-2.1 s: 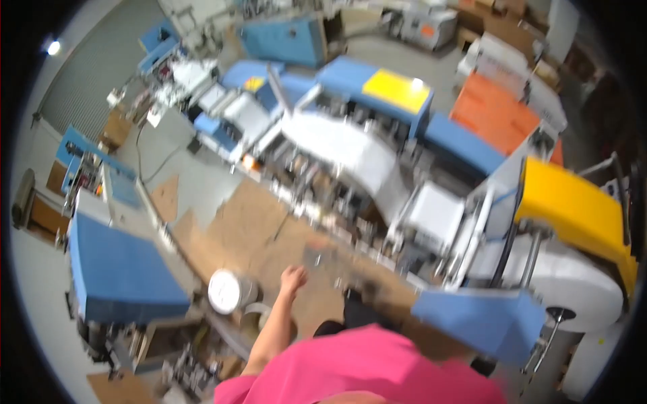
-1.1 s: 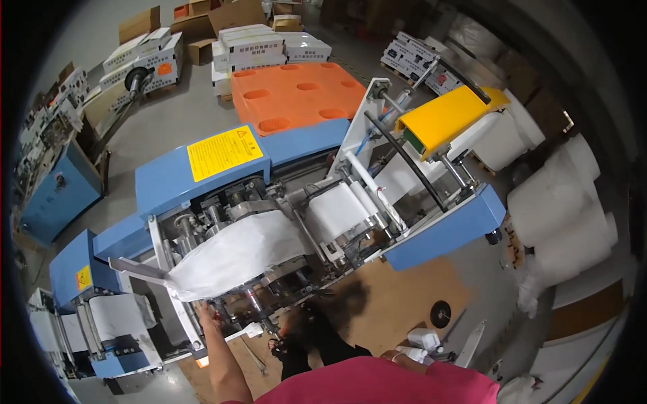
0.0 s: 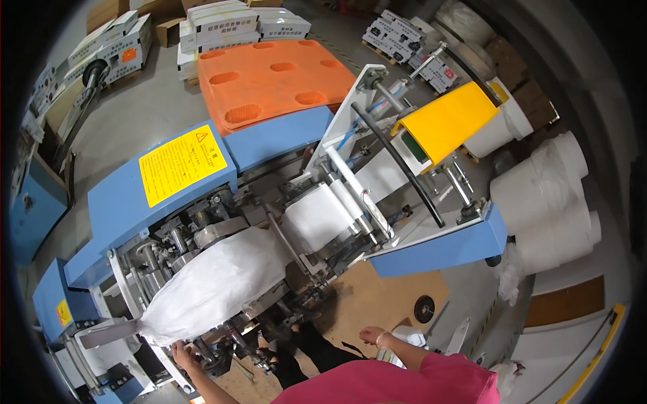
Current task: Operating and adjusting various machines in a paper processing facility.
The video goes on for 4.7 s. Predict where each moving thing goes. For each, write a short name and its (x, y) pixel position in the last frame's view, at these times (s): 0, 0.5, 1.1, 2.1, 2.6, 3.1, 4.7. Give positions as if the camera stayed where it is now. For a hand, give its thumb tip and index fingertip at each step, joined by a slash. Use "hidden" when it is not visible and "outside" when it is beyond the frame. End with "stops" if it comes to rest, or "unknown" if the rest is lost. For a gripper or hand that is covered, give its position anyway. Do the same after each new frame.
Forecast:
left hand: (178, 343)/(178, 343) (181, 340)/(180, 340) (170, 330)/(173, 331) (165, 341)/(168, 344) (164, 345)/(166, 348) (161, 342)/(155, 350) (470, 231)/(466, 230)
right hand: (358, 337)/(359, 337) (346, 330)/(346, 332) (348, 284)/(346, 275) (433, 93)/(443, 87) (437, 89)/(451, 88) (330, 259)/(319, 236) (479, 272)/(476, 272)

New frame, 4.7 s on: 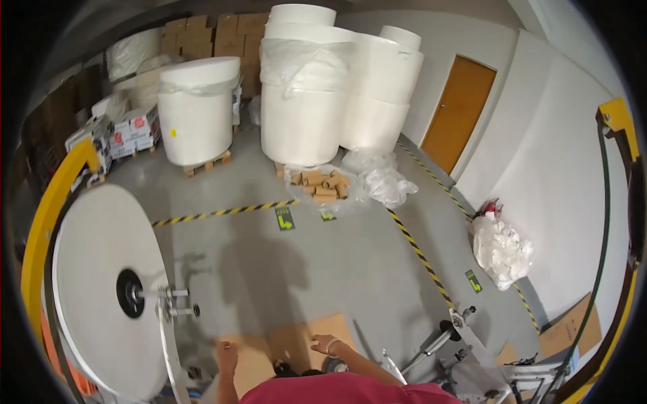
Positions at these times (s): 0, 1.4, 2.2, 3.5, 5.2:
left hand: (233, 345)/(230, 345) (166, 157)/(159, 157) (136, 190)/(135, 189) (103, 168)/(103, 168) (101, 157)/(105, 159)
right hand: (309, 348)/(312, 340) (229, 185)/(230, 187) (152, 138)/(152, 135) (133, 128)/(135, 127) (111, 146)/(111, 147)

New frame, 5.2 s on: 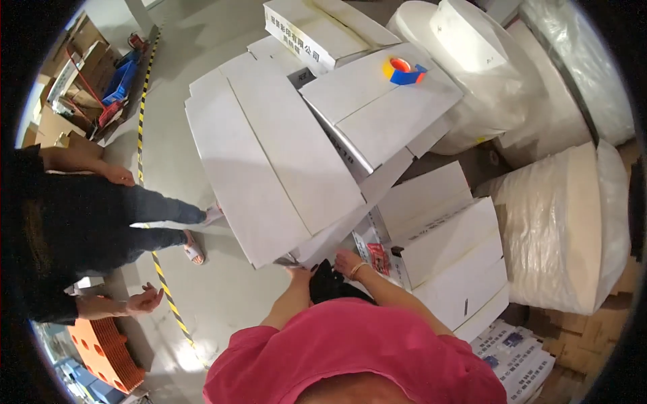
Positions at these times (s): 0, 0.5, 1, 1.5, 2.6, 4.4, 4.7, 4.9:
white cardboard box: (271, 162) (267, 166) (273, 175) (260, 158) (229, 163) hidden hidden hidden
left hand: (283, 257)/(297, 250) (267, 242)/(280, 236) (240, 243)/(254, 235) (264, 256)/(276, 253) (265, 248)/(277, 248) outside outside (306, 397)/(311, 394)
right hand: (335, 266)/(338, 262) (315, 249)/(313, 240) (356, 193)/(347, 197) (391, 198)/(380, 202) (397, 178)/(383, 180) (261, 348)/(262, 345) (215, 374)/(215, 371) (211, 396)/(212, 395)

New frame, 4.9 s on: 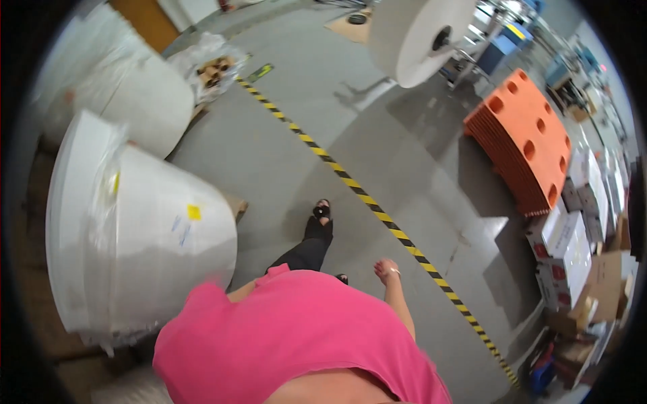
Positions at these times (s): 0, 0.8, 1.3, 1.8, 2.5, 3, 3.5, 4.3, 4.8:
left hand: (270, 283)/(266, 282) (331, 66)/(333, 71) (267, 100)/(269, 102) (300, 18)/(298, 19) outside outside outside (496, 17)/(497, 19) (500, 20)/(501, 21)
right hand: (382, 259)/(381, 260) (373, 172)/(372, 174) (354, 73)/(353, 75) (348, 22)/(347, 27) (385, 1)/(387, 5) outside/(419, 2) (447, 3)/(448, 6) outside/(462, 3) (474, 5)/(474, 7)

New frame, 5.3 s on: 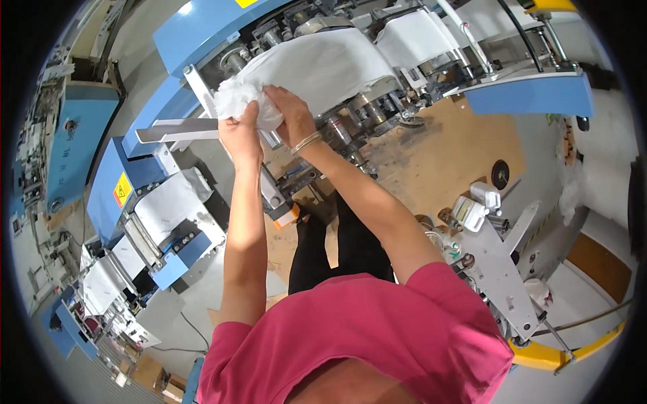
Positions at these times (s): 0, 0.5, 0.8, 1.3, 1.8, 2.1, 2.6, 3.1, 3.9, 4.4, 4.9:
white tissue paper web: (295, 76) (370, 49) (428, 41) (396, 46) (393, 70) (398, 58) (404, 60) hidden hidden (271, 146) (254, 123)
left hand: (254, 104)/(244, 94) (256, 121)/(255, 121) (287, 162)/(290, 164) (243, 160)/(250, 167) (284, 156)/(281, 156) (299, 142)/(296, 143) (304, 127)/(301, 128) (286, 164)/(283, 167) (271, 179)/(270, 185) (275, 150)/(278, 153) (250, 128)/(255, 132)
right hand: (273, 114)/(269, 89) (408, 36)/(405, 33) (487, 13)/(482, 11) (405, 32)/(404, 37) (374, 90)/(368, 88) (368, 97)/(364, 94) (380, 99)/(377, 94) (390, 89)/(385, 86) (404, 69)/(396, 59) (343, 123)/(335, 118) (376, 164)/(371, 160)

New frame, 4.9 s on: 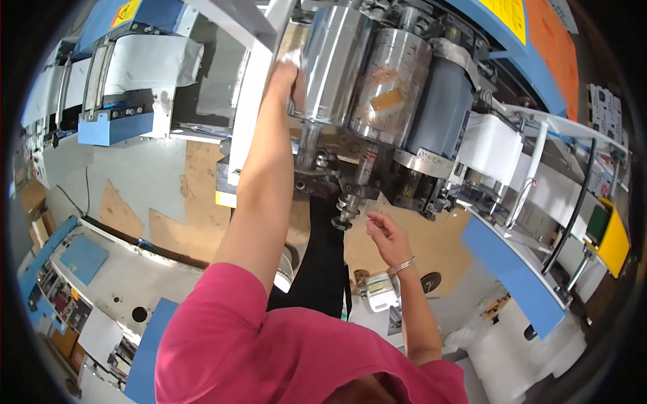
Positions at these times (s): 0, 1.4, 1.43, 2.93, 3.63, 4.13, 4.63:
white tissue paper web: (292, 59) hidden hidden (137, 211) (224, 220) (272, 241) (263, 178)
right hand: (369, 226)/(368, 216) (235, 210)/(329, 159) (218, 211)/(329, 160) (122, 307)/(104, 277) (204, 311)/(196, 295) (259, 279)/(257, 269) (230, 210)/(228, 190)

